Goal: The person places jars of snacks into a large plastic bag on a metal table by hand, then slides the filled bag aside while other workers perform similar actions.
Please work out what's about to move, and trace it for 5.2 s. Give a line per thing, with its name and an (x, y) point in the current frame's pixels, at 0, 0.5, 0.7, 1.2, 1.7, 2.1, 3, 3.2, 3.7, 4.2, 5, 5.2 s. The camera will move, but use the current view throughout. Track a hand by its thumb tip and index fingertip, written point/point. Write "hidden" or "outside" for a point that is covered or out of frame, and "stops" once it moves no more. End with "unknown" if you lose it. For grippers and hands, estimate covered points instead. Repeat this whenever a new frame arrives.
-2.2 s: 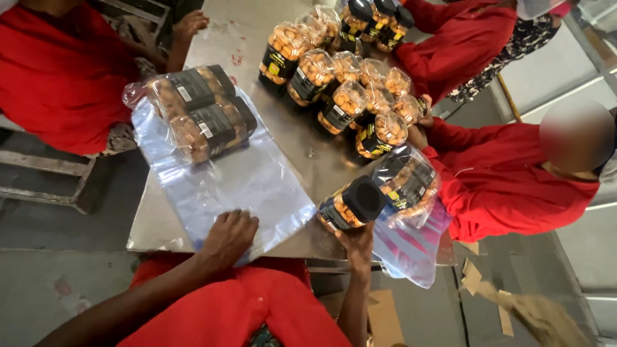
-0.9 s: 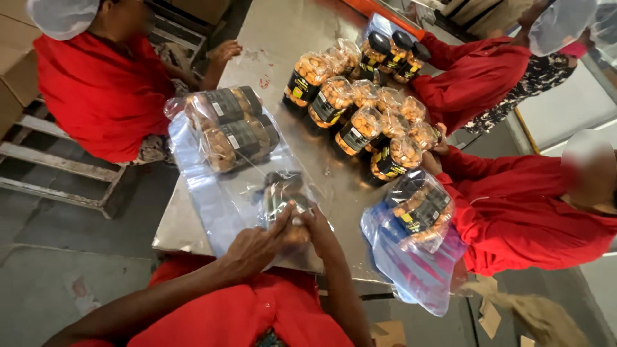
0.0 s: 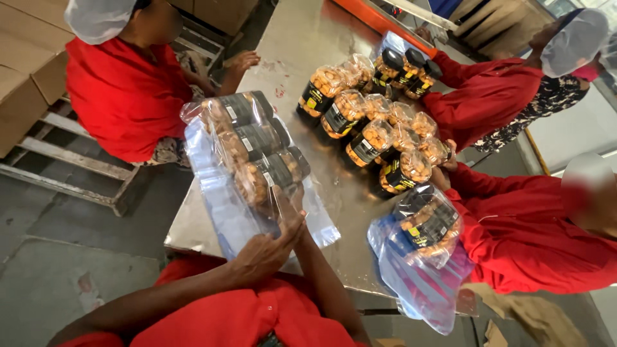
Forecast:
black-lidded snack jar: (273, 176) (268, 177) (268, 177) (268, 177) (270, 177) (267, 122) hidden hidden hidden hidden hidden hidden
clear plastic bag with jars: (253, 164) (249, 165) (249, 163) (249, 165) (250, 152) (267, 101) (338, 38) (356, 24) (356, 24) (356, 24) hidden hidden
black-lidded snack jar: (368, 143) (368, 143) (368, 143) (368, 143) (368, 143) (368, 143) (368, 143) (368, 143) (368, 143) (362, 160) (380, 204) (385, 218)
left hand: (277, 249)/(299, 222) (278, 259)/(303, 235) (277, 258)/(297, 244) (250, 232)/(277, 206) (256, 230)/(235, 195) (260, 228)/(239, 194) (261, 232)/(239, 195) (260, 230)/(238, 193) (252, 219)/(242, 193) (245, 213)/(243, 197) (373, 230)/(362, 181) (368, 242)/(375, 194)
right hand: (276, 189)/(288, 177) (284, 219)/(286, 206) (298, 227)/(301, 214) (312, 231)/(316, 220) (273, 196)/(268, 167) (255, 143)/(268, 115) (300, 48)/(307, 38) (290, 57)/(293, 45) (306, 120)/(306, 104) (362, 161)/(377, 132) (363, 241)/(382, 219) (366, 240)/(389, 218)

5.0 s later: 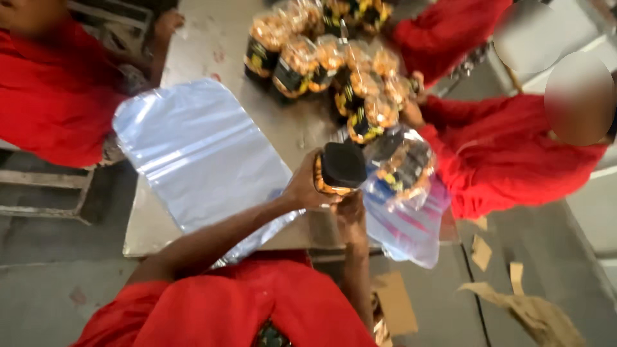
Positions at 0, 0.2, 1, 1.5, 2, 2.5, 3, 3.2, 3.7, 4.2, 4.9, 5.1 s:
black-lidded snack jar: (338, 171) (345, 184) (352, 186) (352, 182) (351, 185) (350, 186) (345, 193) (344, 192) (343, 196) (341, 195) (299, 208) (265, 232)
left hand: (338, 198)/(320, 148) (336, 210)/(336, 159) (348, 212)/(348, 160) (345, 202)/(343, 156) (343, 209)/(347, 159) (341, 209)/(345, 159) (300, 198)/(309, 187) (245, 229)/(247, 211) (234, 211)/(233, 212) (230, 236)/(232, 224) (227, 229)/(230, 218) (226, 224)/(226, 209)
right hand: (332, 210)/(349, 183) (335, 209)/(356, 181) (343, 198)/(367, 172) (322, 197)/(338, 175) (373, 207)/(379, 196) (384, 206)/(381, 203) (332, 216)/(357, 187) (328, 215)/(349, 191) (325, 218)/(351, 195) (324, 217)/(346, 196) (301, 236)/(319, 195) (277, 260)/(273, 210)

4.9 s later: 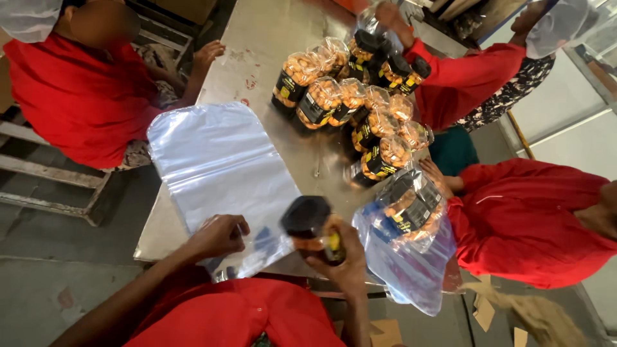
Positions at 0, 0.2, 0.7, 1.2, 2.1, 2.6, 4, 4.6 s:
black-lidded snack jar: (314, 231) (280, 250) (274, 251) (274, 234) (244, 189) (278, 179) (252, 159) (243, 128)
left hand: (239, 244)/(242, 233) (238, 238)/(241, 225) (227, 253)/(233, 226) (230, 236)/(244, 200) (242, 233)/(269, 205) (237, 223)/(261, 194) (268, 255)/(292, 232) (273, 269)/(292, 240)
right hand: (310, 259)/(334, 222) (285, 281)/(289, 230) (285, 281)/(286, 230) (273, 260)/(279, 221) (264, 203)/(266, 178) (284, 189)/(297, 167) (252, 171)/(251, 156) (236, 148)/(241, 132)

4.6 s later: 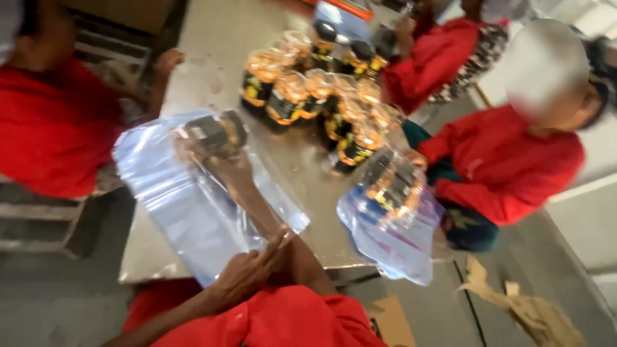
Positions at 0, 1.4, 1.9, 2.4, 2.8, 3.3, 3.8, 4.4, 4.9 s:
black-lidded snack jar: (212, 138) (180, 136) stops
clear plastic bag: (204, 191) (189, 186) (198, 192) (211, 191) (218, 195) (222, 190) (197, 183) (203, 183) (206, 187)
black-lidded snack jar: (286, 98) (286, 98) (286, 98) (286, 98) (286, 98) (286, 98) (286, 98) (283, 103) (308, 154)
left hand: (266, 272)/(280, 240) (228, 268)/(248, 233) (254, 288)/(271, 263) (294, 250)/(295, 244) (288, 247)/(303, 233) (293, 246)/(291, 242) (293, 239)/(288, 235) (286, 235)/(297, 221) (299, 235)/(287, 233)
right hand: (209, 159)/(212, 142) (231, 213)/(243, 180) (280, 235)/(285, 221) (285, 247)/(290, 233) (294, 244)/(297, 236) (295, 242)/(297, 236) (310, 184)/(312, 176) (275, 103)/(287, 73) (315, 162)/(330, 132)

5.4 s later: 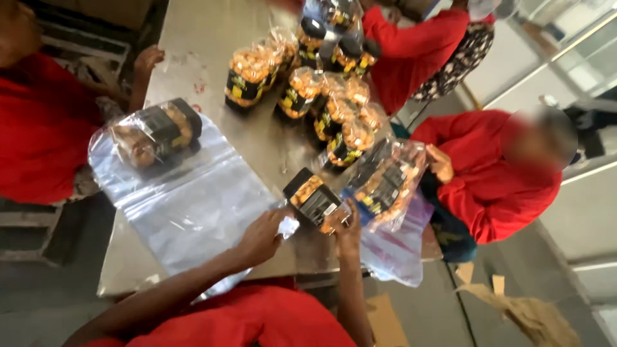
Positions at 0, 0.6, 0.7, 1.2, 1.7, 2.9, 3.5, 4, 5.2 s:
black-lidded snack jar: (316, 200) (317, 216) (314, 216) (307, 217) (325, 211) (330, 215) (331, 212) (324, 217) (328, 223)
left hand: (281, 234)/(286, 210) (297, 228)/(306, 189) (290, 211)/(300, 182) (287, 227)/(299, 179) (321, 236)/(317, 185) (325, 242)/(319, 192) (328, 236)/(316, 191) (315, 242)/(318, 191) (327, 245)/(324, 202)
right hand: (329, 215)/(345, 198) (316, 252)/(357, 228) (313, 246)/(350, 244) (302, 254)/(344, 236) (324, 245)/(334, 225) (325, 231)/(337, 195) (315, 214)/(344, 200) (318, 239)/(334, 203) (312, 239)/(331, 204)

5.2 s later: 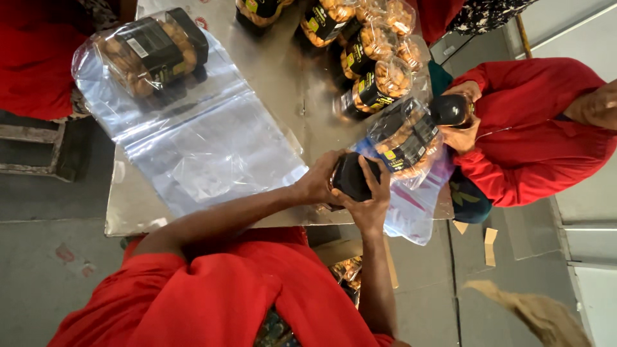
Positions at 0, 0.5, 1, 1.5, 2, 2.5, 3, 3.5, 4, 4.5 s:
left hand: (348, 200)/(351, 153) (348, 199)/(349, 152) (345, 202)/(346, 144) (345, 207)/(355, 139) (351, 200)/(350, 150) (352, 199)/(350, 151) (353, 198)/(351, 148) (353, 203)/(362, 142) (359, 206)/(375, 161) (358, 185)/(373, 174)
right hand: (333, 193)/(361, 158) (333, 192)/(362, 158) (416, 188)/(396, 154) (339, 189)/(365, 159) (337, 192)/(363, 163) (336, 191)/(365, 164) (337, 189)/(368, 164) (384, 193)/(370, 181) (350, 203)/(348, 202) (346, 211)/(347, 203)

